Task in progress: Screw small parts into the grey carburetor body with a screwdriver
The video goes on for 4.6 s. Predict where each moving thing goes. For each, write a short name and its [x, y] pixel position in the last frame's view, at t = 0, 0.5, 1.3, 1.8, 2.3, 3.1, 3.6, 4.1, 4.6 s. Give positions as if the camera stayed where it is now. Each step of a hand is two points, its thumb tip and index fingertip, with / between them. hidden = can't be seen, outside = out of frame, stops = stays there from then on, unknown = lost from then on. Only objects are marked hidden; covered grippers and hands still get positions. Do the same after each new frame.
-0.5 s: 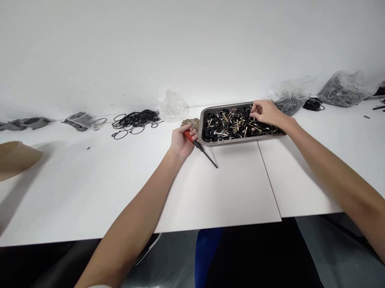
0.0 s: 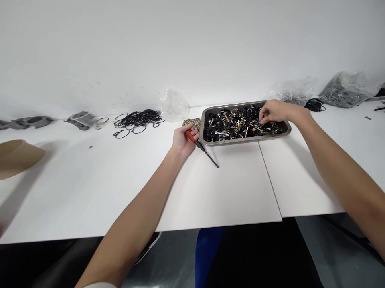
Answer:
metal screw with black knob head: [262, 120] [255, 115] [261, 115] [266, 119] [261, 120] [260, 113] [261, 113] [257, 115] [265, 110]
right hand: [257, 127]/[262, 123] [253, 116]/[258, 118] [256, 116]/[260, 119] [264, 124]/[265, 123] [261, 120]/[260, 122] [257, 112]/[259, 112] [257, 108]/[260, 111] [253, 115]/[253, 116] [262, 105]/[264, 108]

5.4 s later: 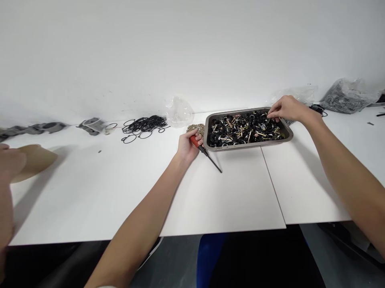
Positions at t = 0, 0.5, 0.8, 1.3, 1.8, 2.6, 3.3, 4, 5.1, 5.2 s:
right hand: [263, 117]/[269, 119] [262, 119]/[263, 121] [264, 120]/[262, 120] [264, 129]/[260, 118] [264, 129]/[256, 118] [262, 127]/[257, 118] [267, 113]/[260, 112] [256, 120]/[249, 122] stops

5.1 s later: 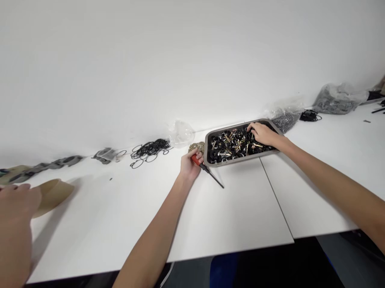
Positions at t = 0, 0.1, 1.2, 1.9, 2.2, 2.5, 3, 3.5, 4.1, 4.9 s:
right hand: [252, 130]/[246, 131] [252, 130]/[246, 131] [246, 136]/[246, 132] stops

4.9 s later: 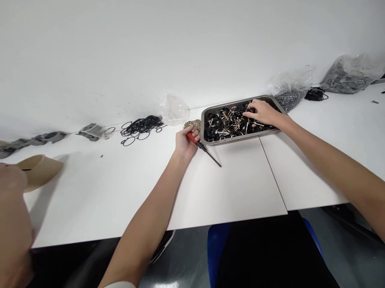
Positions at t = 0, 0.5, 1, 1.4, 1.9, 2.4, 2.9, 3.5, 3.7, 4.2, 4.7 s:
red-handled screwdriver: [202, 147] [193, 144] [185, 142] [174, 141] [166, 141] [167, 143] [167, 143] stops
left hand: [194, 125]/[190, 130] [181, 120]/[177, 129] [167, 117]/[163, 129] [149, 118]/[148, 132] [136, 129]/[139, 139] [140, 138]/[142, 143] [136, 141]/[143, 144] [134, 137]/[141, 142] [135, 138]/[143, 143] stops

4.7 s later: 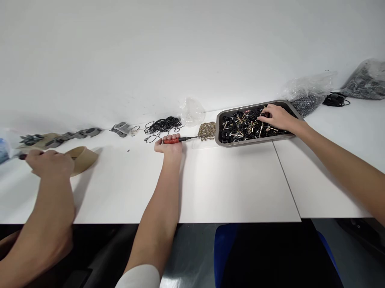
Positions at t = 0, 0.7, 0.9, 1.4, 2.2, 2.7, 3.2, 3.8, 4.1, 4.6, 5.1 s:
red-handled screwdriver: [183, 139] [183, 138] [184, 138] [185, 138] [194, 141] [196, 140] [196, 141] [198, 142] [190, 139] [198, 141] [199, 141]
left hand: [159, 136]/[163, 141] [158, 134]/[161, 138] [157, 133]/[162, 139] [164, 126]/[164, 137] [182, 128]/[176, 133] [183, 128]/[177, 133] [183, 126]/[177, 133] [184, 124]/[178, 134] [172, 124]/[168, 134] [181, 124]/[176, 135] [184, 125]/[179, 135]
right hand: [258, 118]/[260, 118] [257, 118]/[261, 118] [257, 118]/[261, 118] [258, 117]/[261, 117] [257, 115]/[267, 115] [256, 114]/[267, 114] [263, 110]/[259, 109] [261, 116]/[261, 112] [262, 116]/[261, 112] [260, 116]/[260, 112] [246, 132]/[246, 119]

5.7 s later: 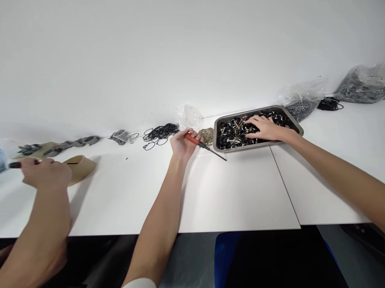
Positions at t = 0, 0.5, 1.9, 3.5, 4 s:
red-handled screwdriver: [203, 146] [210, 170] [223, 157] stops
left hand: [191, 130]/[189, 134] [219, 156]/[213, 150] [220, 139]/[214, 137] unknown

